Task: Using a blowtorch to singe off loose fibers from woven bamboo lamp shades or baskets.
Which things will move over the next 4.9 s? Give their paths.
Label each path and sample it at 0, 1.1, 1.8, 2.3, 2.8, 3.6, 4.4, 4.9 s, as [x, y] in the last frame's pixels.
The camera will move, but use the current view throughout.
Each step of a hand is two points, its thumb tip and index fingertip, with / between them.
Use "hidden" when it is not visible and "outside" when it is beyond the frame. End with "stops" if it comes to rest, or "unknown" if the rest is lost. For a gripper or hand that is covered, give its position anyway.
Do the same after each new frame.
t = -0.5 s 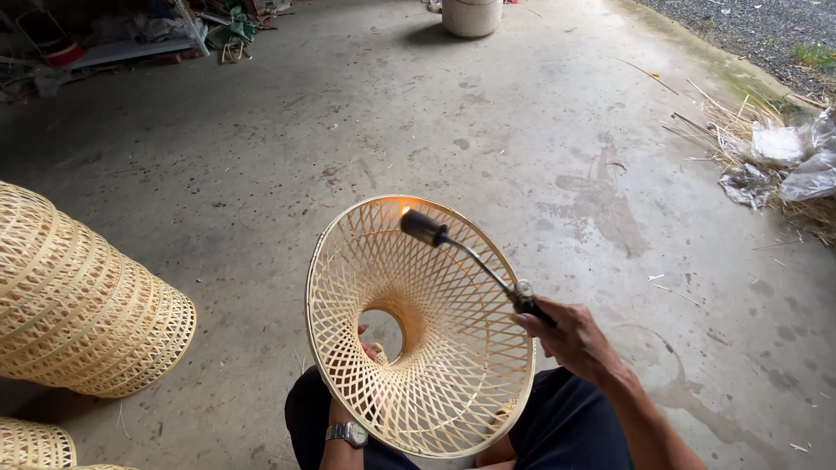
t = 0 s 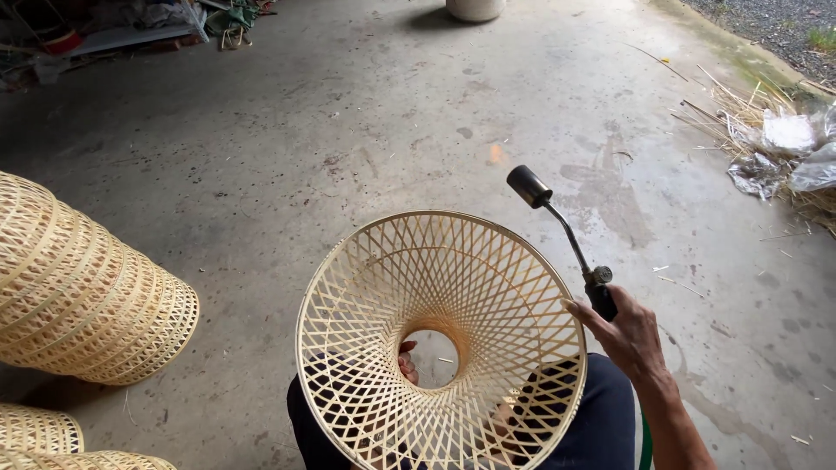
flared woven bamboo lamp shade: [440, 342] [473, 340] [452, 301] [402, 269] [408, 231] [405, 223] [421, 261] [424, 268]
gas blowtorch with black nozzle: [570, 235] [565, 256] [513, 277] [549, 334] [500, 363] [435, 345] [453, 318] [459, 277]
left hand: [366, 403]/[387, 390] [364, 360]/[364, 341] [352, 342]/[339, 316] [322, 334]/[301, 306] [313, 338]/[289, 314] [280, 339]/[252, 301] [298, 348]/[282, 314] [306, 347]/[287, 317]
right hand: [572, 308]/[597, 302] [584, 319]/[598, 318] [536, 339]/[548, 328] [581, 398]/[592, 386] [546, 430]/[548, 404] [494, 411]/[502, 405] [484, 375]/[496, 366] [489, 333]/[499, 325]

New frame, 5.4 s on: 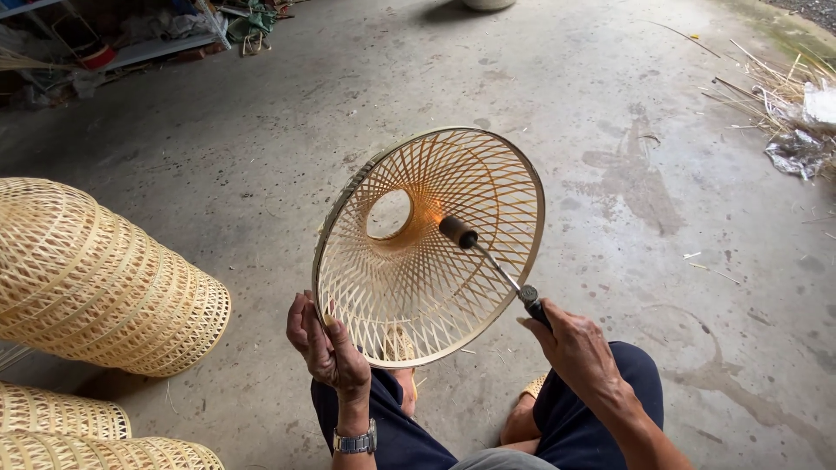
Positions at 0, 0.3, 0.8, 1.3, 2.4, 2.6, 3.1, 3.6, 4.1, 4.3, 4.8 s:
flared woven bamboo lamp shade: [427, 247] [426, 248] [429, 250] [422, 250] [445, 241] [437, 254] [426, 262] [419, 268] [425, 273] [423, 275] [428, 288]
gas blowtorch with black nozzle: [498, 268] [514, 269] [472, 238] [530, 253] [435, 319] [442, 279] [497, 238] [515, 251] [443, 281] [439, 304] [481, 270]
left hand: [330, 325]/[312, 299] [334, 325]/[315, 300] [335, 324]/[318, 298] [337, 322]/[317, 297] [312, 333]/[291, 310] [314, 337]/[292, 311] [318, 335]/[302, 313] [324, 337]/[307, 316] [339, 339]/[320, 317] [336, 339]/[318, 317] [330, 335]/[314, 312]
right hand: [525, 321]/[536, 312] [540, 326]/[555, 319] [508, 298]/[514, 271] [554, 320]/[567, 299] [496, 368]/[507, 370] [500, 341]/[510, 350] [517, 304]/[525, 281] [527, 317]/[539, 292] [472, 329]/[482, 311] [478, 346]/[490, 334] [514, 332]/[519, 310]

